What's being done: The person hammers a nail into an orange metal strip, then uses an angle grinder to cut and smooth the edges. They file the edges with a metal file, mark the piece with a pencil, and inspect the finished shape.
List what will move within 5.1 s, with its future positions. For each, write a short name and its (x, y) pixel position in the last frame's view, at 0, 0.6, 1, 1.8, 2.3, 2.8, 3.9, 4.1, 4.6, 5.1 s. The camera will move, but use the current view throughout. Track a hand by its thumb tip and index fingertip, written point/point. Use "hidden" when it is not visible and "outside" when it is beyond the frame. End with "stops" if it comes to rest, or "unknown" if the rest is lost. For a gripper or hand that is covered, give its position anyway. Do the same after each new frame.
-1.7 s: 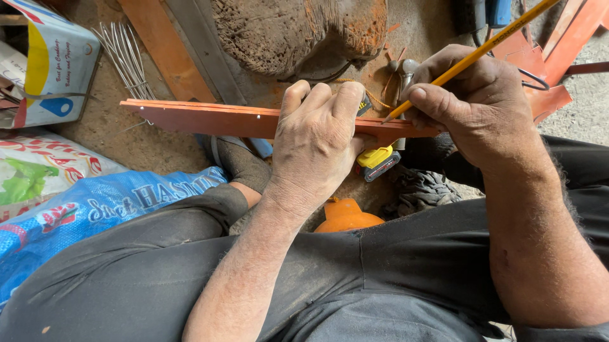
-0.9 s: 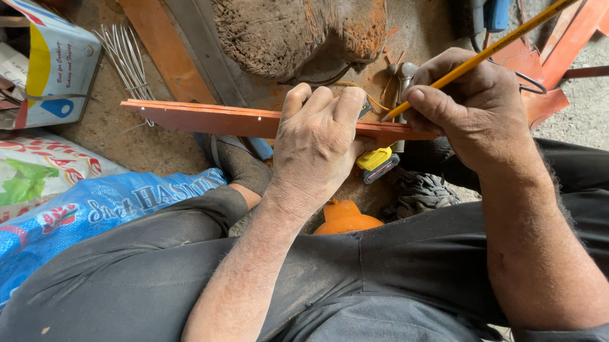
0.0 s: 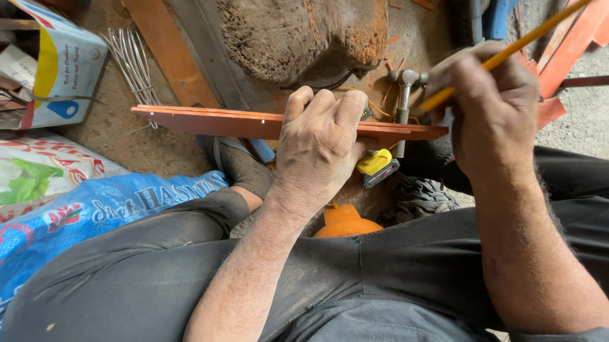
long notched orange sheath piece: (285, 125) (314, 125) (340, 119) (363, 130) (382, 144) (386, 113) (406, 111) (406, 109) (404, 107) (410, 104)
yellow pencil: (509, 52) (434, 49) (463, 30) (503, 25) outside (529, 119) (498, 130) (497, 129) (499, 131) (505, 134)
small orange square piece: hidden (367, 105) (363, 92) (308, 43) (318, 31) stops
left hand: (355, 134)/(359, 109) (378, 114)/(343, 89) (365, 88)/(340, 82) (319, 34)/(289, 15) (413, 147)/(400, 104) (394, 107)/(368, 65) (412, 134)/(375, 62) (415, 136)/(371, 53) (423, 138)/(374, 53) (428, 133)/(382, 46)
right hand: (461, 69)/(451, 76) (414, 92)/(413, 87) (422, 85)/(420, 83) (449, 86)/(442, 79) (545, 9)/(496, 21) (436, 97)/(430, 88) (407, 125)/(408, 122) stops

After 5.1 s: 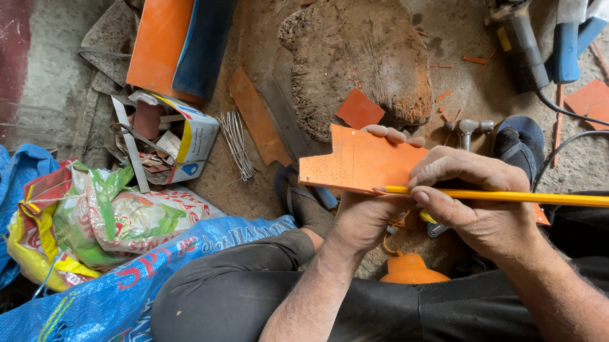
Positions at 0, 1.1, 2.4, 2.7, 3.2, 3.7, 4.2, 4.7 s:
long notched orange sheath piece: (413, 175) (456, 189) (445, 186) (447, 184) (443, 178) (433, 172) stops
yellow pencil: (501, 196) (500, 264) (484, 256) (489, 252) (516, 239) (502, 183) (486, 173) (484, 169)
left hand: (427, 197)/(389, 134) (400, 191)/(419, 157) (404, 198)/(424, 157) (408, 195)/(429, 159) (404, 183)/(416, 151) (393, 169)/(400, 137) (398, 175)/(402, 135) (429, 204)/(430, 143)
right hand: (416, 192)/(419, 187) (437, 209)/(447, 198) (419, 215)/(430, 193) (421, 210)/(434, 189) (455, 178)/(466, 169) (456, 130)/(459, 124) (447, 132)/(449, 126) (450, 131)/(444, 122)

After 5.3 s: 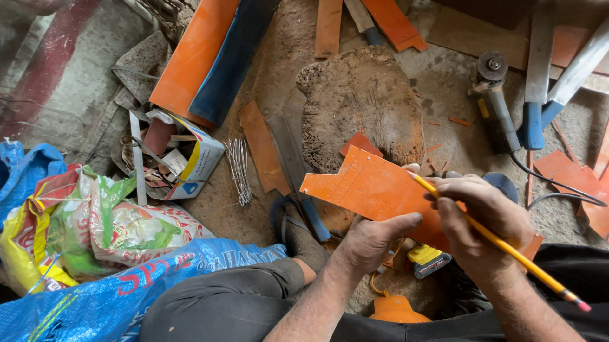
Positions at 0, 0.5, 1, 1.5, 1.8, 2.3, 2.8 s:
long notched orange sheath piece: (422, 203) (428, 214) (431, 219) (423, 209) (417, 208) stops
yellow pencil: (494, 238) (469, 268) (460, 273) (473, 251) (464, 251) (461, 248) (453, 248)
left hand: (417, 217)/(416, 173) (414, 229)/(427, 191) (409, 233)/(421, 195) (418, 228)/(420, 183) (417, 230)/(405, 174) (415, 226)/(406, 177) (418, 230)/(416, 197)
right hand: (443, 197)/(446, 186) (420, 225)/(427, 213) (414, 237)/(421, 221) (416, 212)/(420, 203) (404, 235)/(403, 221) (398, 235)/(397, 220) (394, 236)/(394, 219)

